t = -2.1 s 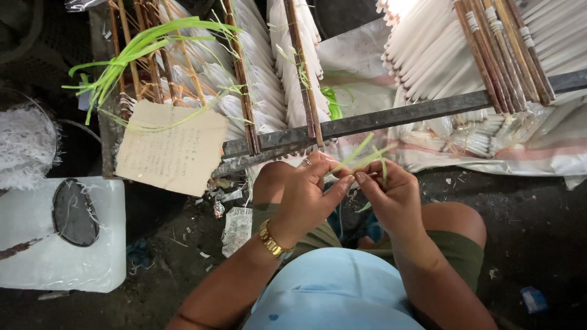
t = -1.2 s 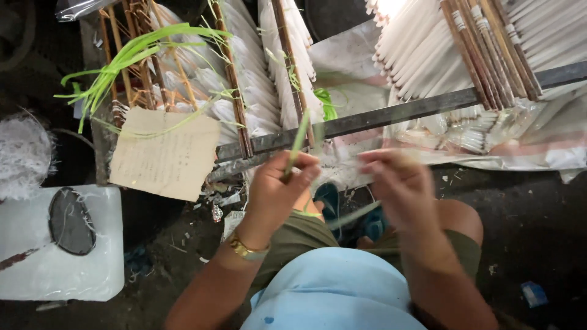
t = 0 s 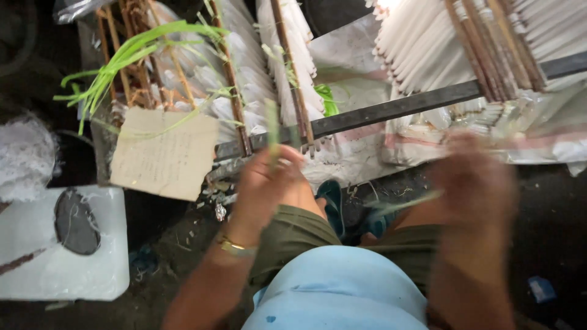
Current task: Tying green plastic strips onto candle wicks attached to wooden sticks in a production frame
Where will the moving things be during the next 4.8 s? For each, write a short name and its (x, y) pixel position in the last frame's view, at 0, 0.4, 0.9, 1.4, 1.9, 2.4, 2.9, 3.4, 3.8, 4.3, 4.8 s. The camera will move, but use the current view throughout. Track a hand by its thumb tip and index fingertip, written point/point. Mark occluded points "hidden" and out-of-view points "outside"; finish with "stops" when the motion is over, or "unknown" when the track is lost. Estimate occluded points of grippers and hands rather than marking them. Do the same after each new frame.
bunch of thin pale green plastic strips: (417, 197) (372, 180) (355, 164) (370, 161) (354, 168) (354, 171) (355, 166) (348, 170) (352, 168) (354, 178) (347, 179)
left hand: (300, 167)/(299, 163) (333, 169)/(340, 163) (340, 177)/(347, 179) (346, 185)/(341, 172) (338, 178)/(339, 171) (334, 180)/(333, 173) (341, 180)/(339, 177) (335, 175)/(329, 167) (326, 166)/(322, 167) (335, 180)/(335, 180) (336, 181)/(336, 179)
right hand: (459, 149)/(464, 149) (386, 154)/(373, 165) (339, 172)/(344, 160) (350, 164)/(357, 171) (340, 170)/(344, 166) (340, 174)/(343, 165) (350, 167)/(351, 170) (334, 182)/(338, 176) (368, 157)/(351, 160) (348, 181)/(345, 166) (341, 173)/(346, 169)

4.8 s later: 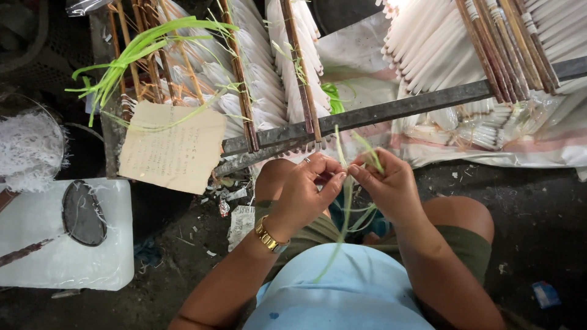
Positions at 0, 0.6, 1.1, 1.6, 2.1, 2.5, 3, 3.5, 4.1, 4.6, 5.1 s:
bunch of thin pale green plastic strips: (353, 174) (353, 176) (351, 175) (349, 174) (353, 174) (380, 180) (408, 195) (358, 171) (402, 185) (351, 160) (305, 126)
left hand: (343, 176)/(342, 174) (338, 173)/(340, 173) (339, 171)/(334, 171) (337, 169)/(336, 166) (345, 175)/(336, 155) (317, 156)/(315, 143) (320, 161)/(315, 155) (343, 179)/(340, 173) (237, 154)/(240, 157) (309, 160)/(310, 160) (293, 174)/(300, 171)
right hand: (347, 168)/(352, 164) (352, 170)/(351, 174) (352, 164)/(348, 167) (349, 168)/(345, 167) (348, 170)/(353, 169) (424, 150)/(399, 149) (466, 149)/(452, 145) (345, 175)/(352, 174) (504, 161)/(489, 146) (338, 163)/(335, 141) (318, 90)/(314, 118)

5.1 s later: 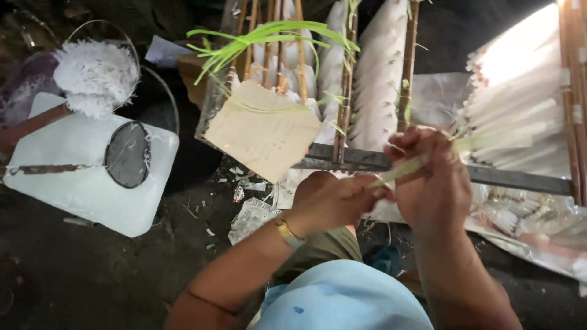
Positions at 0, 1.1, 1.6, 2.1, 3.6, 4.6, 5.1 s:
bunch of thin pale green plastic strips: (422, 160) (290, 100) (272, 113) stops
thin wooden stick: hidden outside outside (586, 189) (478, 298) (583, 83) (530, 67)
bundle of white candles: hidden hidden (539, 105) (550, 268) (330, 268) (304, 262) (310, 260)
left hand: (385, 197)/(389, 196) (263, 102)/(261, 69) (334, 114)/(329, 52) outside (354, 282)/(358, 253) (324, 267)/(317, 267) (329, 265)/(322, 265)
right hand: (442, 134)/(424, 155) (560, 169)/outside outside outside (355, 254)/(348, 248) (573, 149)/(580, 139) (543, 159)/(521, 139)

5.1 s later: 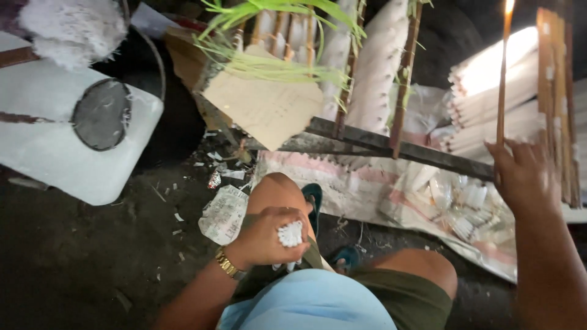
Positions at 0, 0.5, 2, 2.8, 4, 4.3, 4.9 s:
single thin green plastic strip: hidden hidden (324, 217) (310, 233) (315, 241) (312, 235) (338, 218)
thin wooden stick: (503, 78) (478, 144) stops
bundle of white candles: (291, 235) (299, 237) (283, 233) (286, 234) (296, 235) (300, 242) (291, 246)
left hand: (310, 240)/(303, 240) (313, 245)/(312, 240) (302, 241)/(299, 235) (306, 246)/(303, 235) (313, 253)/(316, 226) (320, 256)/(317, 230) (302, 219)/(305, 233)
right hand: (504, 164)/(489, 142) (439, 103)/(433, 86) (337, 201)/(340, 203) (314, 228)/(317, 230) (291, 246)/(298, 215) (306, 232)/(307, 224) (374, 209)/(368, 201)

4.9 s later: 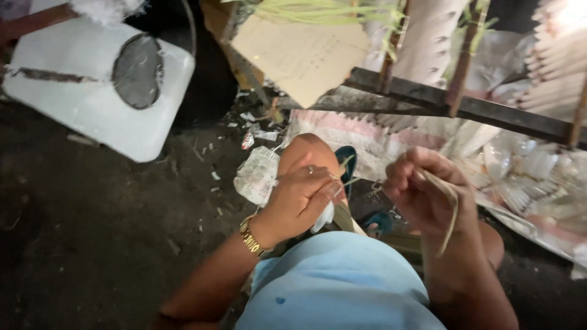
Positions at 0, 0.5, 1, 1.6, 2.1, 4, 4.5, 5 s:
single thin green plastic strip: (376, 185) (393, 170) (351, 185) (343, 194) (333, 205) hidden outside outside
thin wooden stick: (581, 105) (581, 105) (581, 105) (581, 105) (581, 105) hidden outside (564, 123)
bundle of white candles: (323, 213) (325, 215) (329, 218) (322, 180) (331, 226) hidden (541, 40) (501, 12)
left hand: (336, 185)/(338, 200) (333, 188)/(332, 202) (344, 195)/(338, 203) (339, 202)/(335, 203) (331, 216)/(342, 218) unknown
right hand: (419, 177)/(413, 168) (474, 141)/(470, 127) (343, 187)/(346, 179) (354, 221)/(344, 217) (347, 216)/(340, 212) outside (550, 115)/(574, 88) (504, 268)/(513, 248)

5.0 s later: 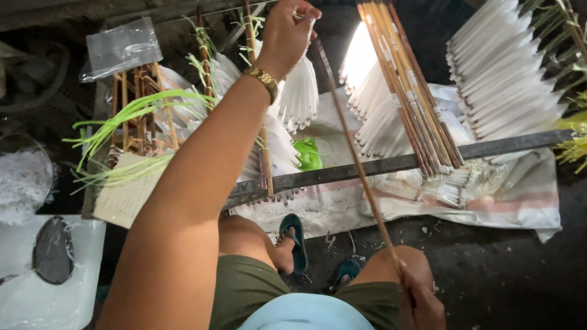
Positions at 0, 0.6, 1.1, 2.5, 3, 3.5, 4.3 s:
single thin green plastic strip: (301, 32) (293, 40) (284, 49) (278, 23) (278, 23) (278, 23) hidden
thin wooden stick: (356, 158) (352, 153) (322, 107) (308, 93) stops
bundle of white candles: (299, 94) (315, 103) (303, 91) (296, 71) stops
thin wooden stick: hidden hidden hidden (402, 66) (443, 23) (380, 211) (324, 283)
bundle of white candles: hidden hidden hidden (376, 107) (403, 76) (354, 255) (213, 307)
left hand: (314, 11)/(319, 17) (293, 46)/(329, 15) (309, 84)/(311, 48) (339, 195)/(327, 163) (347, 196)/(350, 179) (288, 242)/(305, 245) outside/(226, 244)
right hand: (403, 282)/(402, 260) (389, 258)/(389, 229) (357, 192)/(355, 168) (410, 131)/(419, 122) (418, 100)/(416, 99) (461, 219)/(494, 173) (244, 295)/(248, 286)

